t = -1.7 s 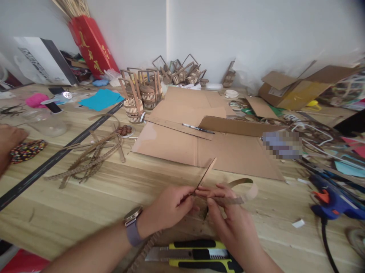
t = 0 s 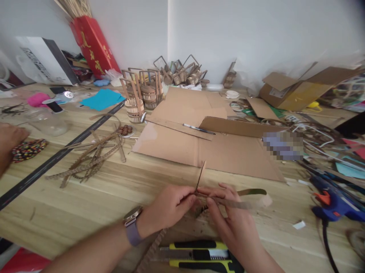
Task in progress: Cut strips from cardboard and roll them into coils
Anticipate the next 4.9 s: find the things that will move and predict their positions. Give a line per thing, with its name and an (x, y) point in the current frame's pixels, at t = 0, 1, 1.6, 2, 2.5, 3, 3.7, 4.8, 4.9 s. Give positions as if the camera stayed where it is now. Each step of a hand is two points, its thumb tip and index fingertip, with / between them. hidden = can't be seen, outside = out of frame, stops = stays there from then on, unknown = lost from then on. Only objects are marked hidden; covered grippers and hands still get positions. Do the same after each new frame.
corrugated cardboard strip: (158, 241) (155, 241) (155, 242) (152, 242) (156, 241) (154, 242) (150, 244) (155, 229) (155, 229)
thin brown paper strip with green patch: (267, 200) (272, 203) (264, 202) (278, 216) (270, 208) (274, 204) (274, 199) (218, 155) (216, 153)
yellow and black utility knife: (200, 256) (200, 256) (200, 256) (200, 256) (200, 256) (200, 256) (200, 256) (194, 257) (203, 245)
left hand: (197, 196)/(197, 207) (196, 195)/(198, 205) (197, 193)/(199, 202) (195, 194)/(197, 202) (197, 194)/(198, 204) (198, 196)/(200, 203) (198, 195)/(193, 208) (182, 172)/(186, 180) (181, 173)/(186, 179)
right hand: (210, 198)/(205, 198) (210, 200)/(205, 200) (205, 201)/(202, 200) (210, 200)/(205, 201) (206, 201)/(201, 200) (212, 199)/(209, 201) (214, 196)/(211, 200) (193, 258)/(197, 250) (208, 245)/(204, 247)

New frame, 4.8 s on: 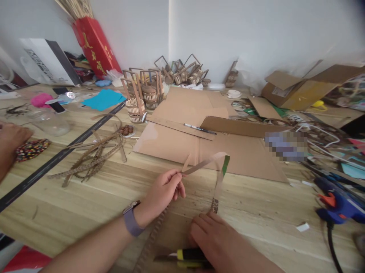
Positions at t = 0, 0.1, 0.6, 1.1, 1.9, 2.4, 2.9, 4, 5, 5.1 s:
corrugated cardboard strip: (156, 229) (156, 229) (157, 229) (155, 232) (154, 235) (156, 238) (152, 240) (157, 245) (162, 248) (162, 248)
thin brown paper strip with green patch: (220, 155) (218, 153) (231, 155) (248, 165) (253, 167) (247, 169) (245, 161) (275, 196) (263, 182) (262, 181)
yellow and black utility knife: (195, 258) (204, 247) (214, 203) (211, 201) (216, 204) (218, 213) (221, 216) (212, 250) stops
left hand: (183, 172)/(187, 180) (182, 173)/(187, 180) (187, 174)/(187, 184) (189, 180)/(189, 190) (191, 184)/(191, 196) (194, 188)/(197, 199) (193, 186)/(192, 200) (199, 203)/(200, 207) (198, 208)/(200, 219) (199, 206)/(201, 215)
right hand: (194, 259)/(198, 252) (210, 246)/(206, 248) (208, 204)/(199, 187) (208, 201)/(196, 188) (210, 202)/(200, 189) (209, 207)/(194, 186) (209, 203)/(199, 184) (205, 202)/(201, 198) (209, 200)/(208, 204) (209, 200)/(206, 204)

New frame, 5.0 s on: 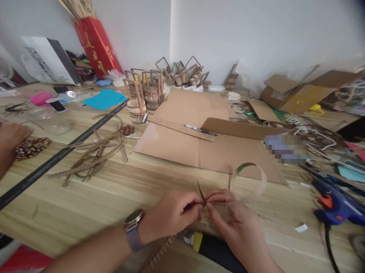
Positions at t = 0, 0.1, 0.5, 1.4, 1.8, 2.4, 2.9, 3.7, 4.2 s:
thin brown paper strip with green patch: (263, 183) (263, 182) (262, 189) (269, 183) (269, 196) (269, 196) (273, 194) stops
left hand: (199, 208)/(201, 219) (200, 206)/(202, 216) (199, 202)/(200, 210) (197, 209)/(197, 213) (200, 202)/(199, 206) (196, 206)/(189, 215) (204, 204)/(196, 210) (196, 201)/(200, 207) (196, 199)/(202, 208)

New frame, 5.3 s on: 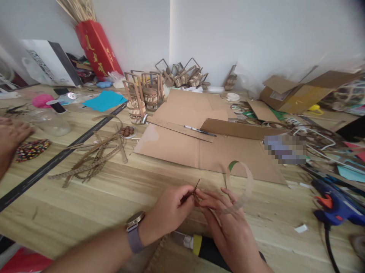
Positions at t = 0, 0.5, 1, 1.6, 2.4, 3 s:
thin brown paper strip with green patch: (250, 180) (257, 181) (264, 184) (265, 183) (272, 175) hidden
right hand: (205, 205)/(199, 205) (208, 205)/(202, 207) (209, 205)/(200, 204) (210, 206)/(202, 202) (216, 200)/(209, 199) unknown

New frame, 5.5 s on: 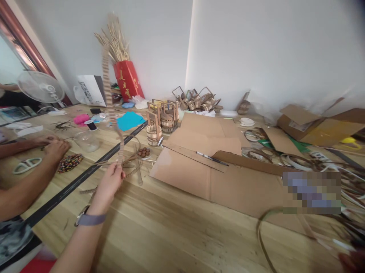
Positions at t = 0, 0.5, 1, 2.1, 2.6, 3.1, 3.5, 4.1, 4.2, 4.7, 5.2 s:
corrugated cardboard strip: (112, 118) (135, 168) (131, 176) stops
flattened cardboard box with flaps: (217, 177) (217, 177) (217, 177) (217, 177) (215, 179) (214, 195) (217, 194) (221, 186) stops
black and white pen: (212, 159) (212, 159) (212, 159) (212, 159) (212, 159) (212, 159) (212, 159) (208, 171) (211, 168) (353, 258) (332, 272)
thin metal ruler: (192, 156) (192, 156) (192, 156) (192, 156) (192, 156) (192, 156) (190, 171) (187, 170) (187, 170) (183, 169) (189, 175)
left hand: (122, 163)/(123, 168) (138, 180)/(135, 178) outside (160, 169)/(157, 163) (154, 165)/(156, 161) (147, 178)/(148, 173) (196, 195)/(198, 181) (201, 200)/(202, 184) (200, 199)/(202, 184) (191, 178)/(193, 168) (187, 176)/(190, 171)

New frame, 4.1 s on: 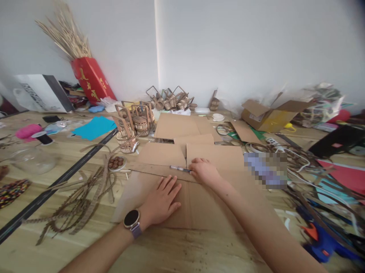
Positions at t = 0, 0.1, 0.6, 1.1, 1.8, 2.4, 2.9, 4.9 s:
black and white pen: (186, 171) (188, 168) (300, 230) (288, 242) (286, 237) (282, 231) (290, 236) (288, 232)
thin metal ruler: (165, 174) (166, 173) (162, 173) (169, 178) (219, 209) (224, 219) (225, 222) (228, 221)
left hand: (180, 203)/(181, 185) (180, 203)/(180, 185) (169, 182)/(171, 170) (166, 181)/(168, 174) (204, 212)/(207, 198) (195, 217)/(199, 212) (187, 221)/(192, 214) (188, 223)/(193, 217)
right hand: (188, 170)/(188, 165) (189, 168)/(189, 164) (269, 205)/(268, 207) (274, 228)/(275, 228) (274, 225)/(271, 219) (285, 234)/(274, 230) (294, 239)/(283, 237) (290, 233)/(277, 228)

